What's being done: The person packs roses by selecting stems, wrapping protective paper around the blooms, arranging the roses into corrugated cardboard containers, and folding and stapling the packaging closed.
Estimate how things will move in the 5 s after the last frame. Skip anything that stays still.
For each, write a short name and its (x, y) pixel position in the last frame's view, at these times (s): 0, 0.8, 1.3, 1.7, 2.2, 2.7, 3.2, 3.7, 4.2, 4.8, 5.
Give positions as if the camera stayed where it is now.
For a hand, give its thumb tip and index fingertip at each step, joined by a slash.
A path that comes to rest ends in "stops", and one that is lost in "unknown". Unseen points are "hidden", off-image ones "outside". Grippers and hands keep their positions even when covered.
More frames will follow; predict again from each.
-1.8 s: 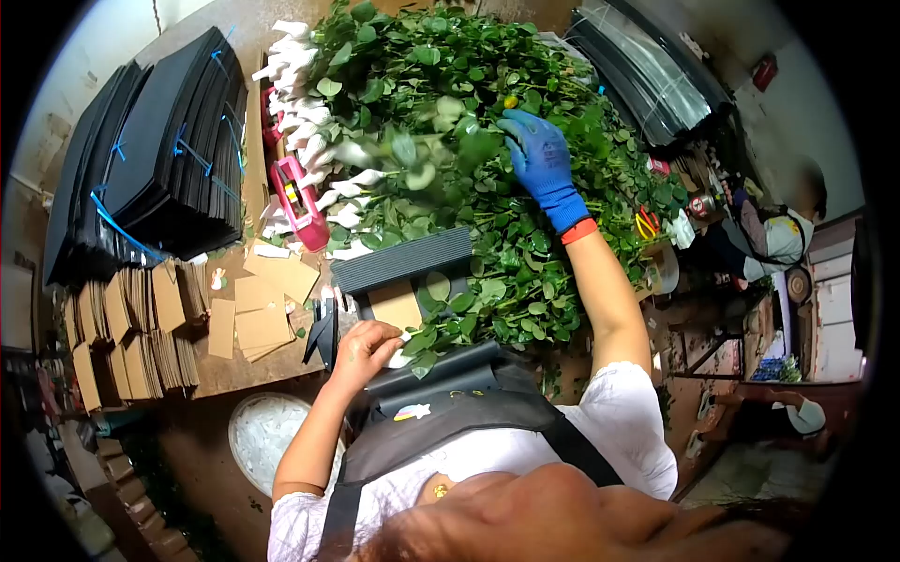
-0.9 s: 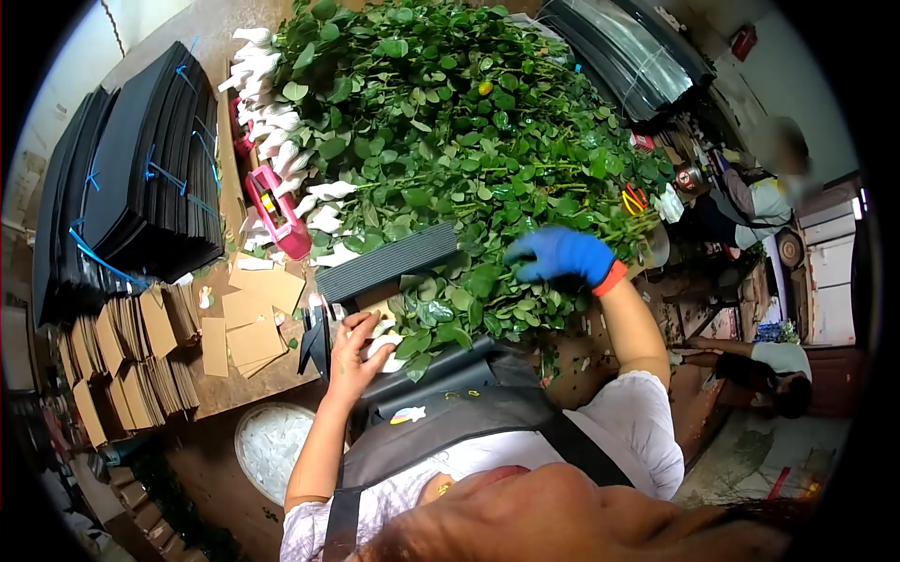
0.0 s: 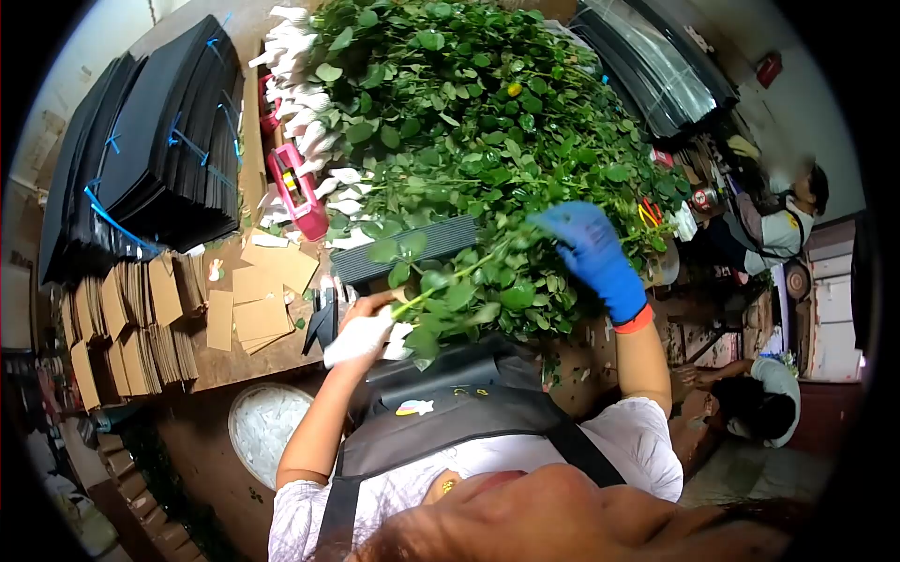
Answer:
long-stemmed rose: (490, 299) (490, 299) (490, 299) hidden hidden hidden hidden hidden (462, 301) (458, 300) (452, 299)
long-stemmed rose: (485, 263) (490, 279) (490, 279) (490, 279) (490, 279) (490, 279) (479, 279) (467, 284) (452, 284) stops
long-stemmed rose: hidden (507, 181) (489, 260) (456, 273) (442, 275) (448, 264) (451, 263) (440, 270) stops
white mesh bud sleeve: hidden hidden (388, 296) (385, 294) (375, 289) (332, 314) hidden hidden hidden hidden hidden
white mesh bud sleeve: (360, 339) (384, 318) (396, 308) (396, 308) (396, 308) (396, 308) (396, 308) (382, 313) hidden hidden hidden
white mesh bud sleeve: hidden hidden hidden hidden hidden (386, 332) (386, 332) (386, 332) (392, 326) (370, 343) (344, 392)
white mesh bud sleeve: hidden hidden (394, 348) (394, 348) (394, 348) (394, 348) (394, 348) (394, 348) (394, 348) (399, 340) (354, 352)
left hand: (394, 318)/(386, 302) (397, 317)/(401, 281) (391, 322)/(381, 287) (390, 310)/(378, 288) (375, 295)/(367, 298) (320, 322)/(329, 313) (337, 303)/(340, 312) (352, 317)/(358, 322) (379, 328)/(376, 333) (385, 337)/(380, 341) (330, 355)/(338, 359)
right hand: (561, 238)/(532, 220) (522, 176)/(514, 170) (559, 265)/(538, 244) (430, 308)/(416, 284) (407, 288)/(419, 277) (408, 290)/(419, 278) (412, 289)/(420, 278) (415, 306)/(417, 278) (421, 326)/(428, 312) (425, 343)/(431, 330) (425, 341)/(430, 330)

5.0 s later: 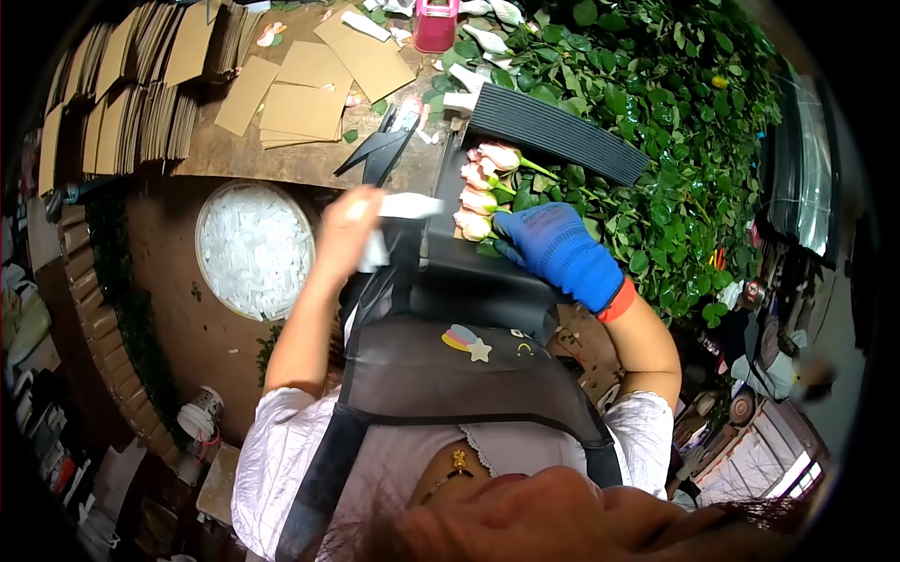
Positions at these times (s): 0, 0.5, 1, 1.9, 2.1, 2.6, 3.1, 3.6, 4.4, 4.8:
black corrugated wrapping sheet: (513, 232) (513, 232) (513, 232) (513, 232) (513, 232) (513, 232) (513, 232) (527, 294) (522, 206) (515, 203)
long-stemmed rose: (560, 219) (561, 222) (562, 224) (561, 237) (561, 239) (564, 241) (577, 250) (577, 250) hidden hidden
long-stemmed rose: (570, 204) (570, 204) (568, 206) (570, 219) (571, 220) (574, 220) (579, 225) (588, 222) hidden hidden
long-stemmed rose: (584, 188) (584, 188) (584, 188) (584, 197) (584, 197) (594, 196) (601, 210) (618, 242) hidden hidden
left hand: (379, 196)/(383, 204) (457, 230)/(422, 148) (473, 243)/(464, 157) (486, 207)/(475, 187) (483, 204)/(469, 176) (496, 186)/(475, 166) (491, 183)/(473, 164) (493, 181)/(476, 162) (511, 231)/(540, 179) (516, 218)/(538, 171)
right hand: (503, 242)/(512, 233) (495, 239)/(507, 239) (504, 223)/(509, 212) (535, 200)/(535, 172) (518, 187)/(526, 177) (530, 203)/(528, 169) (525, 207)/(522, 173) (604, 360)/(581, 341) (526, 249)/(537, 228) (337, 105)/(342, 58)

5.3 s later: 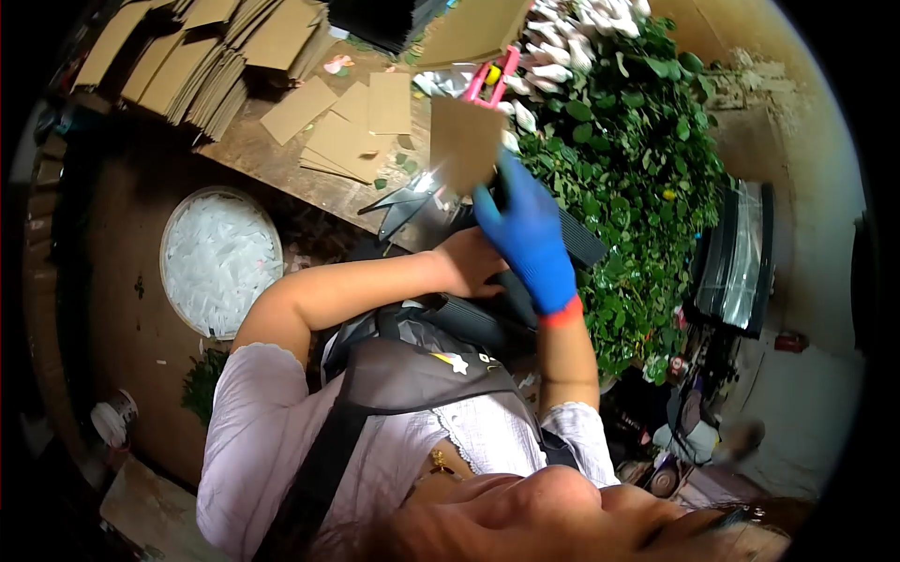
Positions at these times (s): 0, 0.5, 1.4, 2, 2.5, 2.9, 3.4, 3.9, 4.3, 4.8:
black corrugated wrapping sheet: (503, 275) (525, 270) (513, 273) (513, 276) (511, 270) (513, 268) (514, 268) stops
brown cardboard insert: (464, 143) (490, 268) (474, 257) (476, 253) (479, 249) (480, 254) (481, 254) (481, 253) (482, 251) (482, 246)
long-stemmed rose: hidden hidden (604, 215) (651, 251) (552, 320) (569, 322) (568, 322) (566, 323) (570, 327) (559, 336)
long-stemmed rose: hidden hidden hidden hidden hidden (654, 217) (606, 239) (628, 257) stops
long-stemmed rose: hidden hidden hidden hidden hidden hidden hidden (601, 195) (687, 229) (595, 323)
white mesh bud sleeve: hidden hidden hidden hidden hidden hidden hidden hidden (626, 116) (490, 280)
white mesh bud sleeve: hidden hidden (527, 143) (610, 138) (486, 291) (487, 295) stops
left hand: (499, 289)/(523, 255) (472, 255)/(494, 239) (482, 283)/(497, 272) (484, 292)/(502, 269) (479, 302)/(491, 282) (480, 305)/(481, 284) (482, 306)/(486, 288) (485, 307)/(492, 292) (485, 305)/(493, 292) (487, 310)/(509, 235)
right hand: (479, 189)/(493, 145) (504, 289)/(507, 303) (630, 235)/(640, 224) (685, 308)/(695, 286) (605, 334)/(606, 321) (639, 221)/(639, 215) (603, 264)/(601, 252) (612, 214)/(615, 206) (685, 245)/(705, 225) (634, 353)/(627, 336)

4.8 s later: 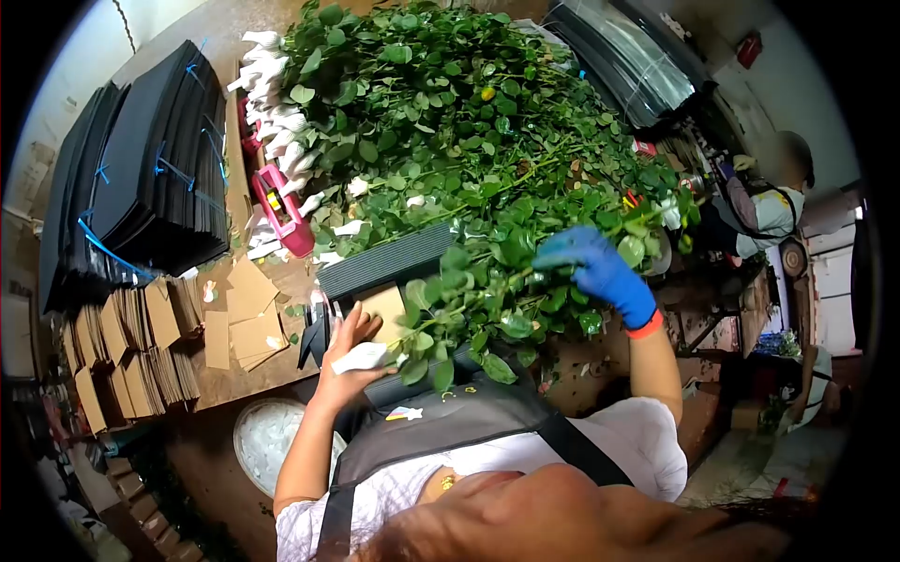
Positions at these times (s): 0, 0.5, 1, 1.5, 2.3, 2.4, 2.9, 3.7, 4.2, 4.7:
long-stemmed rose: (499, 288) (490, 301) (486, 302) (501, 306) (490, 307) (492, 305) (489, 298) (484, 295) (493, 305) (485, 305)
bunch of leafy roses: hidden (400, 105) (388, 119) (415, 110) (426, 129) (431, 120) (414, 115) (408, 167) (415, 178) (417, 180)
white mesh bud sleeve: (363, 357) (387, 346) hidden hidden hidden hidden hidden hidden hidden hidden
left hand: (397, 370)/(360, 306) (388, 359)/(387, 332) (387, 352)/(389, 332) (385, 353)/(389, 332) (372, 351)/(375, 333) (373, 351)/(380, 334) (384, 352)/(388, 333) stops
right hand: (574, 265)/(539, 266) (462, 173)/(452, 159) (406, 136)/(396, 124) (415, 149)/(411, 147) (413, 162)/(407, 156) (416, 144)/(412, 146) (437, 149)/(432, 144) (415, 129)/(407, 120) (444, 164)/(443, 165) (459, 187)/(459, 178)

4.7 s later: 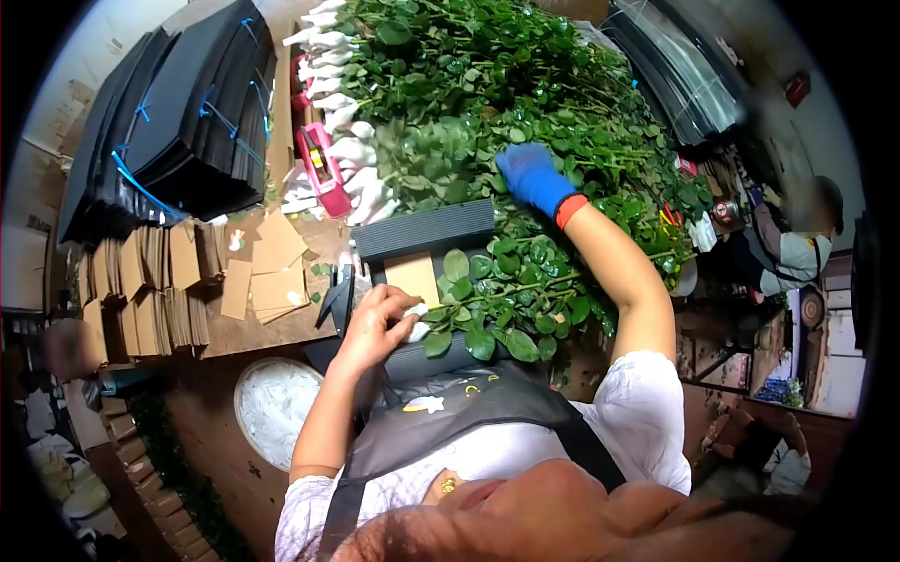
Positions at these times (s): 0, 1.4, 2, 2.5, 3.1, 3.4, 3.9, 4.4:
long-stemmed rose: (517, 288) (530, 300) (548, 289) (536, 303) (510, 291) (506, 292) (507, 299) (500, 292)
long-stemmed rose: hidden (476, 149) (546, 131) (559, 254) (517, 274) (505, 271) (509, 276) (497, 273)
long-stemmed rose: hidden hidden hidden hidden hidden hidden (450, 124) (501, 259)
white mesh bud sleeve: hidden hidden hidden hidden hidden hidden (280, 278) (401, 274)
white mesh bud sleeve: hidden (344, 212) (389, 92) (414, 294) (411, 290) (411, 289) (411, 288) (401, 290)
left hand: (413, 319)/(416, 304) (416, 316)/(420, 303) (413, 312)/(415, 302) (415, 314)/(389, 263) (416, 313)/(410, 281) (416, 313)/(412, 283) (414, 293)/(410, 279) (415, 294)/(402, 259)
right hand: (505, 171)/(505, 162) (472, 122)/(476, 118) (561, 136)/(548, 113) (531, 276)/(535, 268) (541, 274)/(542, 255) (544, 193)/(533, 174) (484, 137)/(457, 125) (540, 268)/(526, 256)

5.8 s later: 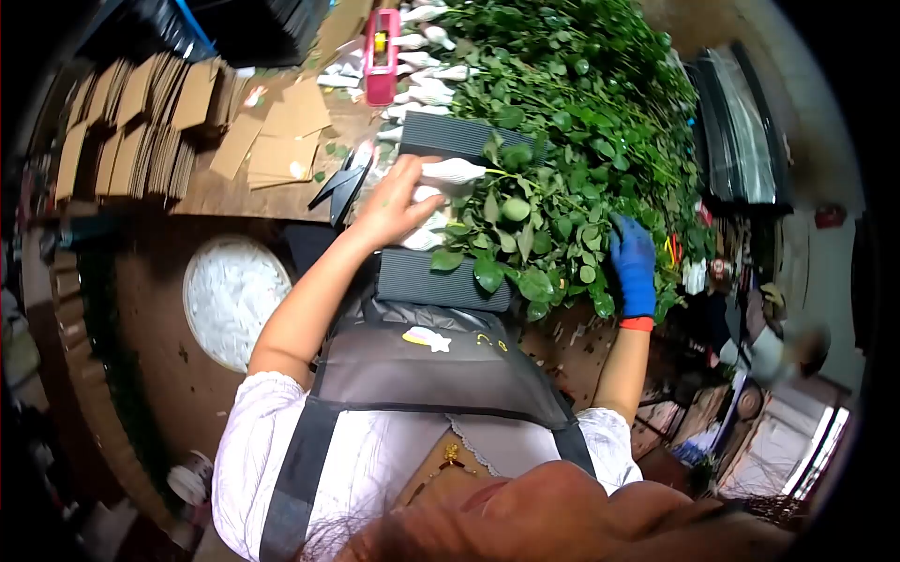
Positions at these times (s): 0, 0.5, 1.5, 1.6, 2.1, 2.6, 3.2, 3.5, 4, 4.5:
long-stemmed rose: (523, 216) (523, 216) (523, 216) (523, 216) (523, 216) (523, 210) (516, 197) stops
long-stemmed rose: (527, 211) hidden hidden hidden (520, 198) (515, 186) stops
long-stemmed rose: (555, 197) (548, 191) (527, 185) (529, 187) (515, 177) stops
white mesh bud sleeve: hidden hidden (420, 170) (421, 170) (355, 174) hidden hidden hidden hidden hidden
white mesh bud sleeve: (426, 194) (426, 194) (426, 194) (426, 194) (426, 194) (376, 168) hidden hidden hidden hidden
white mesh bud sleeve: (423, 218) (423, 218) (423, 218) (423, 218) (423, 218) (423, 218) (416, 215) (362, 244) (367, 265) hidden
left hand: (439, 200)/(437, 161) (437, 198)/(421, 156) (414, 169)/(402, 181) (414, 167)/(403, 182) (329, 164)/(323, 176) (350, 168)/(354, 185) (383, 195)/(376, 205) (391, 235)/(371, 230) (383, 219)/(375, 228) (394, 232)/(355, 169)
right hand: (616, 233)/(617, 216) (479, 183)/(485, 166) (464, 191)/(472, 176) (465, 189)/(473, 175) (459, 197)/(468, 174) (460, 201)/(465, 168) (460, 222)/(467, 220) (451, 241)/(466, 230) (458, 241)/(463, 241) (454, 246)/(453, 240)

